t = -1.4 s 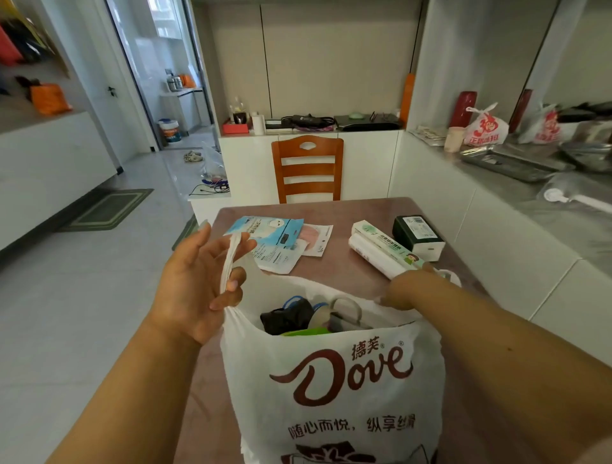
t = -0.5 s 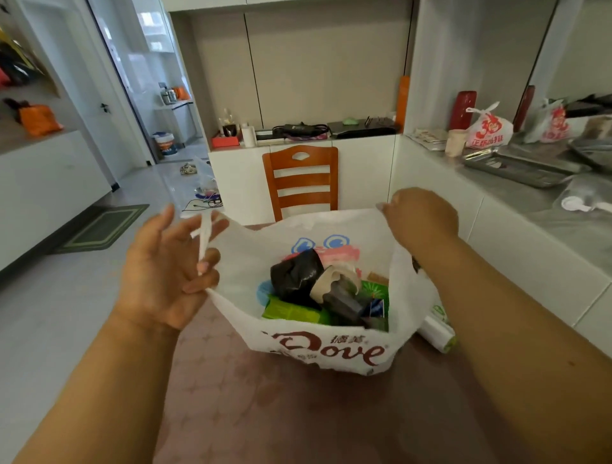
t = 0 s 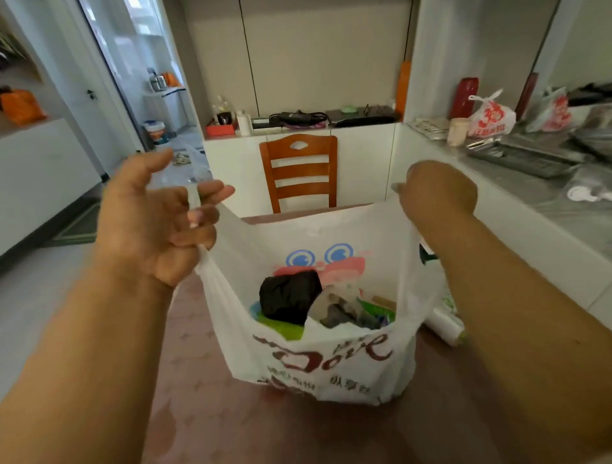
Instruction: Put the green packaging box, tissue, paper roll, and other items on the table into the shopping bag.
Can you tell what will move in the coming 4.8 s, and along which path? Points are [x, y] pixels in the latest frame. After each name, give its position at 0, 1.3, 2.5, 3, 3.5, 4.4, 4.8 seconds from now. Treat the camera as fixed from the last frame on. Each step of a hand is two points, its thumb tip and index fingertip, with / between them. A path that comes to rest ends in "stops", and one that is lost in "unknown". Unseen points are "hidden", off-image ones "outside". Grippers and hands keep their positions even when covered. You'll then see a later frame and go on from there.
white Dove plastic shopping bag: [316, 311] [316, 338] [315, 345] stops
blue disposable glove packet: [254, 251] [254, 251] hidden hidden [254, 262] [273, 242] [283, 151]
pink and white flat packet: [312, 250] [312, 250] [312, 250] [298, 236] [281, 220] [262, 207] [288, 208]
left hand: [180, 161]/[225, 183] [278, 312]/[261, 266] unknown
right hand: [403, 183]/[417, 189] [367, 307]/[360, 262] unknown

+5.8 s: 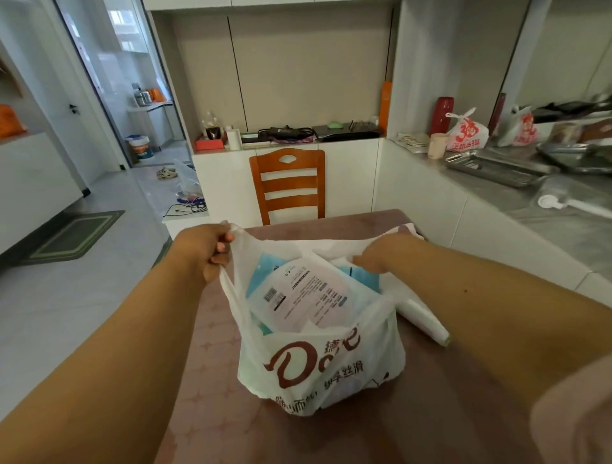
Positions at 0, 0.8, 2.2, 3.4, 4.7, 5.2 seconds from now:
white Dove plastic shopping bag: [320, 330] [308, 341] [319, 330] [318, 329] [307, 343] [316, 331]
long light green foil box: hidden [397, 271] [391, 189] [325, 278] [334, 308] [334, 308]
white wrapped paper roll: [421, 318] [421, 318] [421, 318] [421, 318] [428, 335] [390, 210]
left hand: [226, 228]/[229, 228] [340, 198]/[343, 205] [291, 219]/[275, 207] [190, 232]/[222, 241] [237, 221]/[255, 232] [228, 221]/[246, 230]
right hand: [348, 257]/[372, 250] [409, 287]/[427, 284] [415, 218]/[425, 212] [380, 299]/[363, 277] [415, 292]/[417, 291] [392, 240]/[401, 219]

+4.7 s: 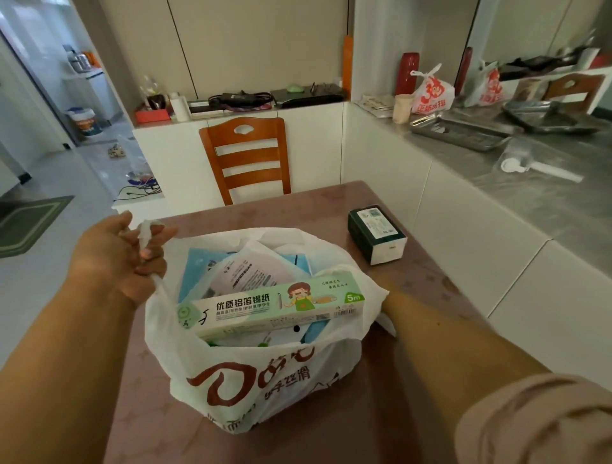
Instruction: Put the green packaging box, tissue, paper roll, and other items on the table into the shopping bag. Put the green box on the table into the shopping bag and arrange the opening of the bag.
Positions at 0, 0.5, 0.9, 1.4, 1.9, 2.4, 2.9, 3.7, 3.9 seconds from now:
white Dove plastic shopping bag: [263, 335] [260, 339] [245, 354] [247, 342] [249, 338] [255, 336] [261, 326] [275, 327] [264, 333]
white wrapped paper roll: [384, 320] [330, 190] [203, 173] [182, 204] [235, 282] [262, 284] stops
dark green tissue pack: [377, 234] [377, 234] [377, 234] [377, 234] [377, 234] [377, 234] [370, 231] [308, 178] [251, 228]
left hand: [138, 216]/[162, 228] [118, 218]/[146, 228] [78, 225]/[123, 235] [53, 229]/[122, 225] [37, 225]/[116, 225] [75, 211]/[132, 216] [152, 198]/[174, 207] [176, 200]/[193, 206] [161, 196]/[183, 205]
right hand: [371, 275]/[375, 273] [335, 225]/[348, 198] [222, 241]/[240, 205] [232, 271]/[236, 222] [294, 289]/[275, 259] [316, 231]/[320, 233] [362, 238]/[384, 224] [327, 179]/[342, 163] [290, 220]/[280, 190]

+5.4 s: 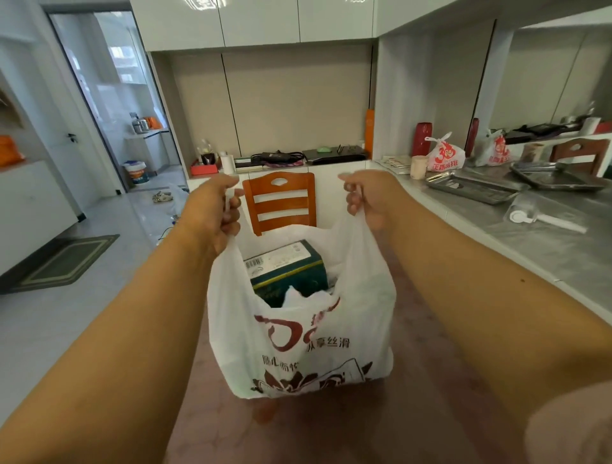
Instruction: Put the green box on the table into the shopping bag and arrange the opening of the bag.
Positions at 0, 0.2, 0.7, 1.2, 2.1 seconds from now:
white Dove plastic shopping bag: [301, 316] [305, 302] [316, 317] [318, 329] [320, 328]
left hand: [236, 180]/[247, 191] [238, 164]/[246, 175] [257, 198]/[264, 200] [261, 220]/[272, 224] [264, 208]/[264, 211]
right hand: [342, 180]/[341, 180] [339, 167]/[335, 168] [335, 201]/[339, 206] [344, 226]/[347, 229] [339, 205]/[353, 208]

